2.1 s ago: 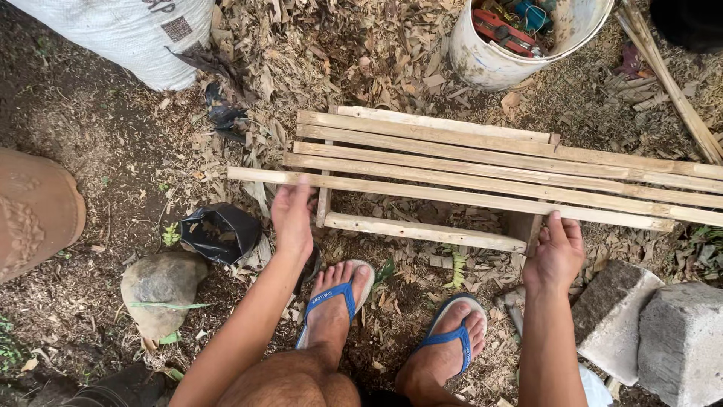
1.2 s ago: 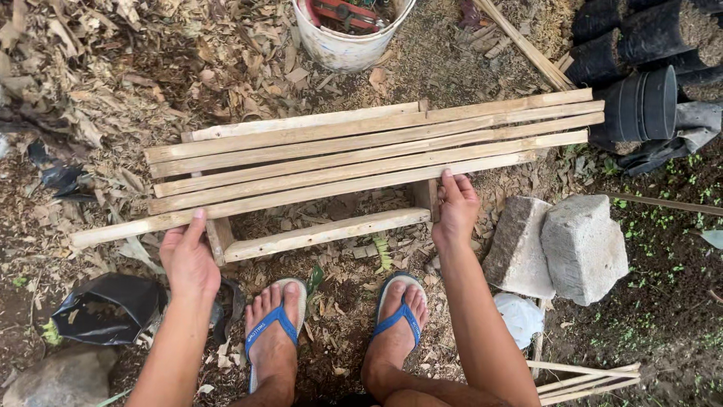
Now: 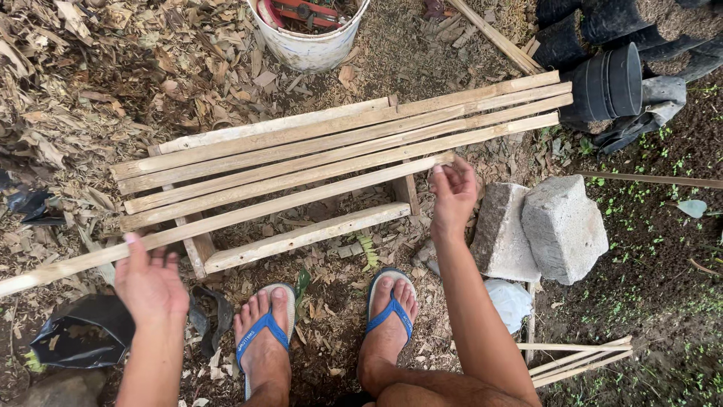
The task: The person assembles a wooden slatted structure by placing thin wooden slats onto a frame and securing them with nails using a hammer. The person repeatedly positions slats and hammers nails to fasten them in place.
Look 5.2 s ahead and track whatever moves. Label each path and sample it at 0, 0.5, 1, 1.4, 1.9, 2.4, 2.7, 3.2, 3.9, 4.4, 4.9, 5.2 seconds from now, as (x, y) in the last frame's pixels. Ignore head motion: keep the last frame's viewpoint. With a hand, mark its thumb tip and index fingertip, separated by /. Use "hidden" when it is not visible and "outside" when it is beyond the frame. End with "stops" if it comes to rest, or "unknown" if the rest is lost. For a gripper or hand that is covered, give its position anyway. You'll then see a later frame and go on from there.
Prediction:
long pale bamboo slat: (232, 218) (195, 221) (196, 222) (215, 231) (222, 226) (230, 222) (227, 214) (224, 216) (245, 222) (225, 232) (231, 232) (239, 229)
left hand: (128, 239)/(134, 240) (146, 237)/(145, 232) (148, 230)/(147, 226) (186, 237)/(182, 236) (191, 231)/(185, 227) (202, 227)/(197, 225) (198, 217)/(198, 216) (200, 216)/(199, 216) (228, 223)/(236, 225) (222, 234)/(223, 230) (220, 236)/(222, 235) (218, 237)/(221, 236)
right hand: (435, 168)/(452, 155) (410, 175)/(418, 162) (413, 167)/(415, 158) (424, 177)/(425, 170) (436, 170)/(433, 167) (440, 166)/(441, 162) (436, 158)/(437, 153) (435, 160)/(435, 155) (449, 162)/(450, 156) (445, 167)/(445, 161) (445, 170)/(445, 162) (449, 176)/(448, 165)

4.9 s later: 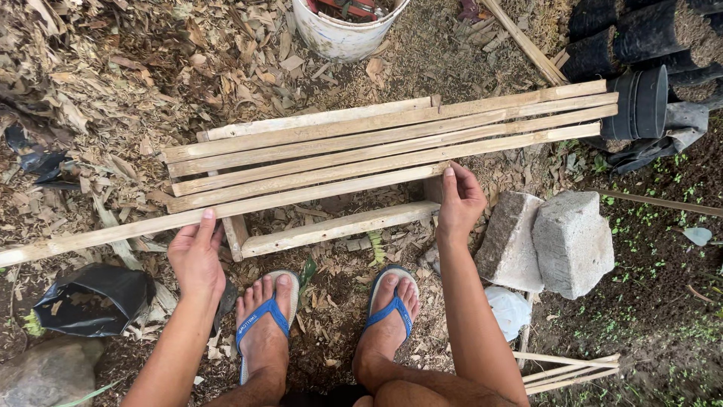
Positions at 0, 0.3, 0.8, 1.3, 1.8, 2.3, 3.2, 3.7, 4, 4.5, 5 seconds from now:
long pale bamboo slat: (217, 211) (226, 209) (230, 208) (226, 208) (276, 198) (276, 198) (289, 199) (275, 207) (286, 204) (270, 203) (283, 199)
small metal nail: hidden hidden hidden hidden hidden hidden hidden (474, 323) (506, 332) (462, 210) (446, 175)
left hand: (208, 215)/(210, 214) (206, 216)/(209, 216) (198, 214)/(201, 212) (198, 211)/(202, 212) (188, 241)/(175, 232) (302, 194)/(306, 171) (377, 165)/(375, 162) (373, 171)/(370, 170) (383, 170)/(382, 167) (414, 167)/(414, 159) (426, 182)/(423, 169)
right hand: (450, 172)/(450, 164) (453, 179)/(453, 167) (441, 177)/(445, 166) (440, 171)/(442, 164) (503, 265)/(505, 254) (475, 315)/(479, 313) (470, 320)/(475, 314) (475, 327)/(479, 327) (505, 340)/(508, 328) (468, 217)/(474, 212) (451, 178)/(457, 172)

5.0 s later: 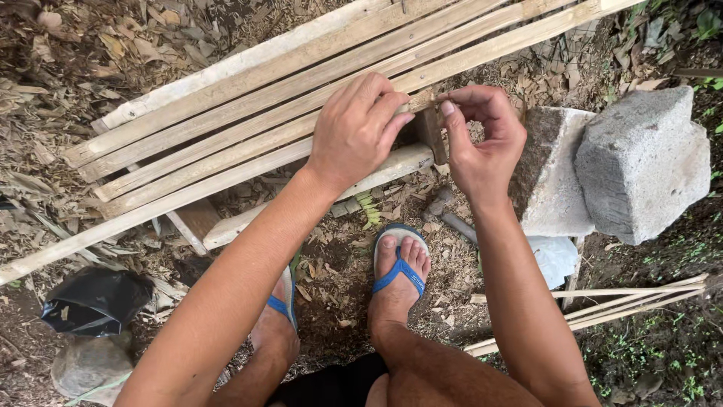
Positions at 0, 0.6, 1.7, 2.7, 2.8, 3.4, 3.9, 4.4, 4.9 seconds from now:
long pale bamboo slat: (215, 183) (215, 182) (229, 180) (271, 155) (262, 156) (236, 165) (222, 176) (222, 180) (240, 177)
small metal nail: (438, 101) (434, 102) (450, 113) (427, 134) (429, 134) (434, 124) (433, 103) (434, 103) (425, 104)
left hand: (410, 118)/(401, 101) (413, 120)/(402, 106) (418, 118)/(414, 106) (412, 119)/(411, 107) (413, 119)/(412, 106) (418, 118)/(414, 106) (427, 112)/(424, 98) (426, 110)/(427, 104) (425, 104)/(420, 106)
right hand: (447, 104)/(454, 95) (448, 99)/(446, 101) (458, 116)/(467, 115) (436, 134)/(446, 133) (436, 135)/(446, 134) (439, 124)/(449, 124) (449, 104)/(450, 106) (445, 104)/(444, 107) (451, 239)/(463, 222)

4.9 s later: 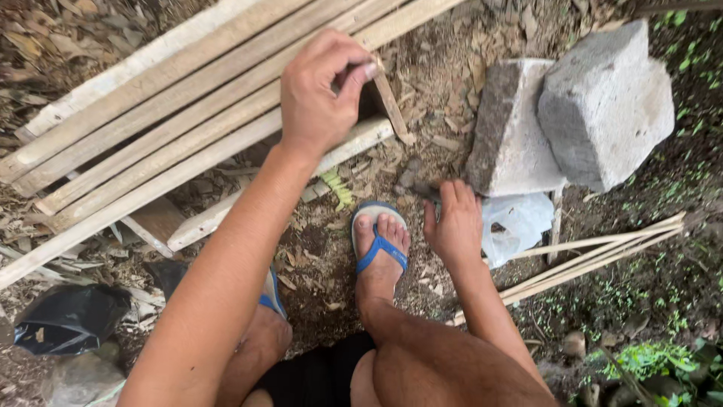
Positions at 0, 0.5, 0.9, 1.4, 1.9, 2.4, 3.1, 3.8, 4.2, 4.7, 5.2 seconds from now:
long pale bamboo slat: (186, 167) (171, 176) (170, 176) (165, 176) (175, 173) (177, 174) (172, 175) (175, 175) stops
metal hammer: (432, 194) (455, 178) (411, 82) (444, 74) (420, 82) (424, 86) (419, 83) (445, 82) (465, 82) (432, 78) (421, 78)
left hand: (373, 65)/(369, 68) (377, 66)/(371, 62) (378, 65)/(373, 60) (382, 66)/(379, 62) (378, 68)/(376, 62) (382, 71)/(378, 64) (377, 71)/(377, 63) (359, 74)/(348, 70) (357, 70)/(349, 72) (359, 72)/(349, 75) (357, 73)/(346, 77)
right hand: (427, 206)/(436, 187) (452, 201)/(460, 183) (429, 109)/(422, 62) (447, 97)/(456, 47) (438, 118)/(442, 79) (440, 111)/(445, 69) (441, 112)/(451, 70) (450, 120)/(462, 81) (460, 113)/(476, 68) (438, 109)/(446, 70) (454, 112)/(461, 62)

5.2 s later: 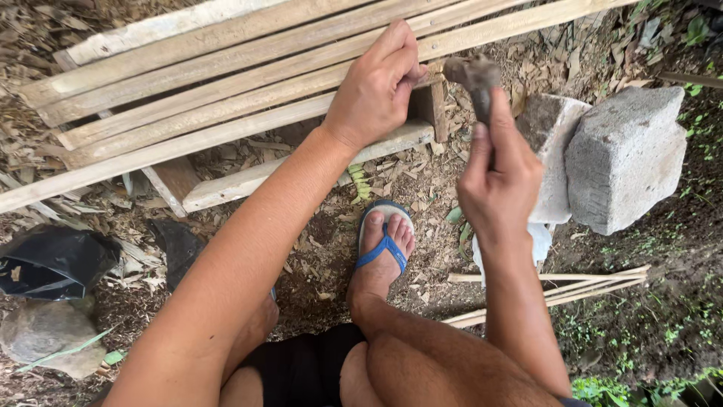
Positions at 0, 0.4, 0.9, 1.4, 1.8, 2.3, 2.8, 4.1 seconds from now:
long pale bamboo slat: (215, 133) (214, 134) (217, 134) (208, 136) (204, 137) (210, 137) (207, 137) (148, 151)
metal hammer: (480, 95) (484, 92) (549, 119) (470, 99) (486, 91) (630, 131) (467, 96) (480, 139)
left hand: (413, 75)/(404, 77) (418, 73)/(406, 75) (414, 72)/(410, 73) (416, 72)/(409, 73) (421, 74)/(407, 75) (414, 65)/(409, 45) (400, 61)/(401, 44) (414, 41)/(402, 12)
right hand: (502, 135)/(523, 90) (492, 130)/(514, 88) (519, 150)/(540, 115) (485, 137)/(504, 102) (493, 135)/(514, 100) (572, 179)/(581, 144) (496, 134)/(522, 96) (480, 161)/(493, 141)

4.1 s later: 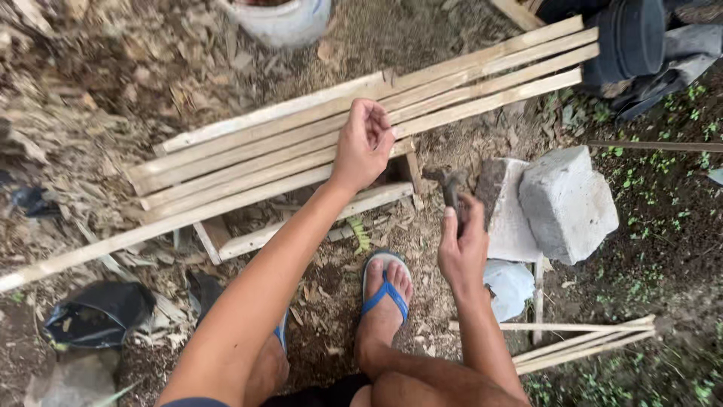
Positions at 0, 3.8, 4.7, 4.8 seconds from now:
long pale bamboo slat: (201, 213) (266, 184) (214, 198) (214, 201)
metal hammer: (454, 199) (436, 252) stops
long pale bamboo slat: hidden outside (375, 135) (376, 122)
left hand: (391, 131)/(381, 114) (270, 224)/(243, 178) (168, 212)/(178, 204) (170, 212)/(175, 203)
right hand: (452, 211)/(460, 196) outside (474, 190)/(483, 168) (474, 190)/(484, 166)

